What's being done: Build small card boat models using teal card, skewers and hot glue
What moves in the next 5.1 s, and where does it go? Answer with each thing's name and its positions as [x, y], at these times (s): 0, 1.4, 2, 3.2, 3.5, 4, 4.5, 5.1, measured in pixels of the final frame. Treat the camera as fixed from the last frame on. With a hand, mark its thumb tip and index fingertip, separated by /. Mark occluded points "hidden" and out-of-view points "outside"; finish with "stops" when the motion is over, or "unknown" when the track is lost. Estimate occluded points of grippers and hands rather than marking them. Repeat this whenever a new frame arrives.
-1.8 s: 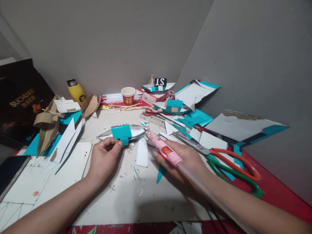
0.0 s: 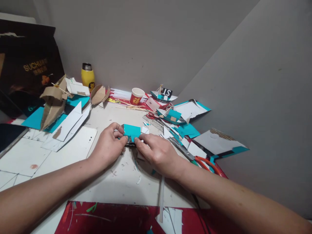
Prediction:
card boat with teal and black canopy: [132, 133] [131, 132] [131, 132] [133, 136] [130, 148] [114, 164] [109, 163] [110, 164]
small teal card tab: [132, 138] [131, 139] [131, 138] [125, 139] [115, 145] [100, 150] [99, 150] [105, 149]
left hand: [129, 137]/[125, 134] [128, 136]/[123, 132] [128, 135]/[123, 131] [128, 128]/[124, 123] [131, 134]/[130, 129] [119, 147]/[121, 145] [116, 149]/[118, 150] [121, 137]/[122, 136]
right hand: [141, 145]/[135, 142] [136, 144]/[136, 142] [138, 144]/[134, 141] [169, 143]/[166, 138] [162, 150]/[153, 142] [140, 154]/[135, 142] [134, 149]/[131, 144] [121, 158]/[124, 165]

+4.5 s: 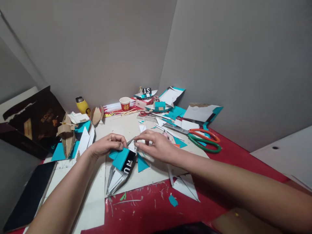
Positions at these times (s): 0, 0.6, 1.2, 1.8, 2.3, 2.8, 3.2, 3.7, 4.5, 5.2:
pink hot glue gun: [173, 143] [173, 143] [173, 143] [173, 143] [173, 143] [176, 147] [182, 152] [169, 159] stops
card boat with teal and black canopy: [124, 162] [125, 163] [125, 157] [123, 150] stops
small teal card tab: [114, 155] [117, 154] [120, 147] [119, 141] stops
teal card piece: [142, 164] [142, 164] [142, 164] [142, 164] [142, 164] [142, 164] [143, 160] [141, 159] [170, 145] [185, 143]
left hand: [123, 149]/[126, 149] [124, 140]/[126, 140] [114, 158]/[121, 140] [116, 148]/[116, 136] unknown
right hand: [136, 145]/[133, 142] [130, 154]/[134, 158] [132, 149]/[136, 153] [130, 139]/[132, 143] [177, 142]/[175, 138] [183, 150]/[179, 147] [199, 154]/[190, 144] [196, 148]/[188, 141] [184, 142]/[180, 135] [196, 132]/[189, 137]

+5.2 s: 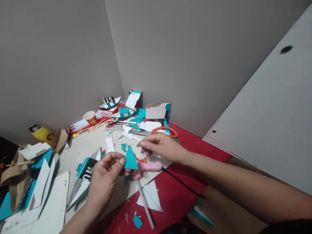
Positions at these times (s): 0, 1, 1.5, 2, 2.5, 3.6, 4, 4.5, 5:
teal card piece: [131, 159] [102, 158] [110, 167] [100, 153] [71, 151] [81, 157] [82, 157] [74, 159] [73, 156]
large scissors with green and orange handles: [154, 133] [140, 140] [127, 147] [131, 138] [127, 157] [123, 163] [124, 163] [129, 153] hidden
left hand: [125, 157]/[124, 157] [94, 154]/[90, 143] [105, 160]/[101, 148] [101, 157]/[102, 159] [67, 155]/[71, 153] [79, 160]/[79, 161] [80, 158]/[81, 161] [74, 156]/[73, 157] [71, 157]/[69, 158]

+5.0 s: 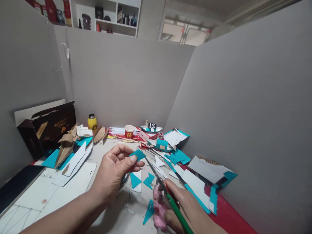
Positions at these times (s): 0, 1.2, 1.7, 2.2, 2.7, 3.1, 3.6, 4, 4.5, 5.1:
teal card piece: [138, 155] [140, 160] [139, 161] [136, 156] [137, 155] [141, 160] [140, 161] [139, 162] [135, 153] [137, 158]
large scissors with green and orange handles: hidden [167, 196] [169, 192] [172, 192] [172, 193] [168, 195] [167, 196] [168, 196] [170, 176] [172, 181]
left hand: [138, 156]/[132, 154] [144, 161]/[136, 159] [143, 159]/[137, 157] [141, 160]/[136, 154] [141, 157]/[139, 155] [145, 163]/[141, 161] [145, 164]/[141, 165] [145, 165]/[141, 167] [137, 153]/[135, 152] [141, 159]/[136, 157]

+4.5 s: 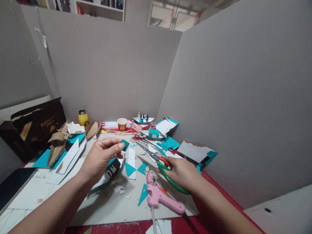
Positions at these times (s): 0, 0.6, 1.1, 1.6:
teal card piece: [125, 145] [127, 149] [129, 152] [129, 153]
large scissors with green and orange handles: [161, 162] [162, 166] [157, 175] hidden
left hand: [127, 145]/[126, 144] [131, 150]/[127, 148] [135, 154]/[131, 155] [135, 155]/[132, 155]
right hand: [161, 166]/[166, 168] [158, 177]/[159, 171] [153, 188]/[156, 184] unknown

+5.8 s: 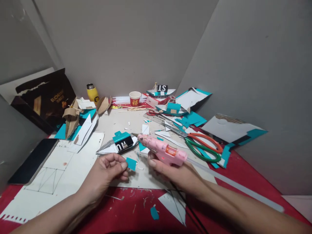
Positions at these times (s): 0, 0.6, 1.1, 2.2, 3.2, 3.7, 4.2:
pink hot glue gun: hidden [174, 159] [172, 164] [158, 155] [147, 160] stops
teal card piece: [131, 164] [147, 170] [145, 176] [126, 157] [123, 152] stops
left hand: [130, 163]/[126, 165] [146, 165]/[145, 171] [146, 169]/[144, 174] [126, 155]/[124, 160] [124, 152]/[122, 156] stops

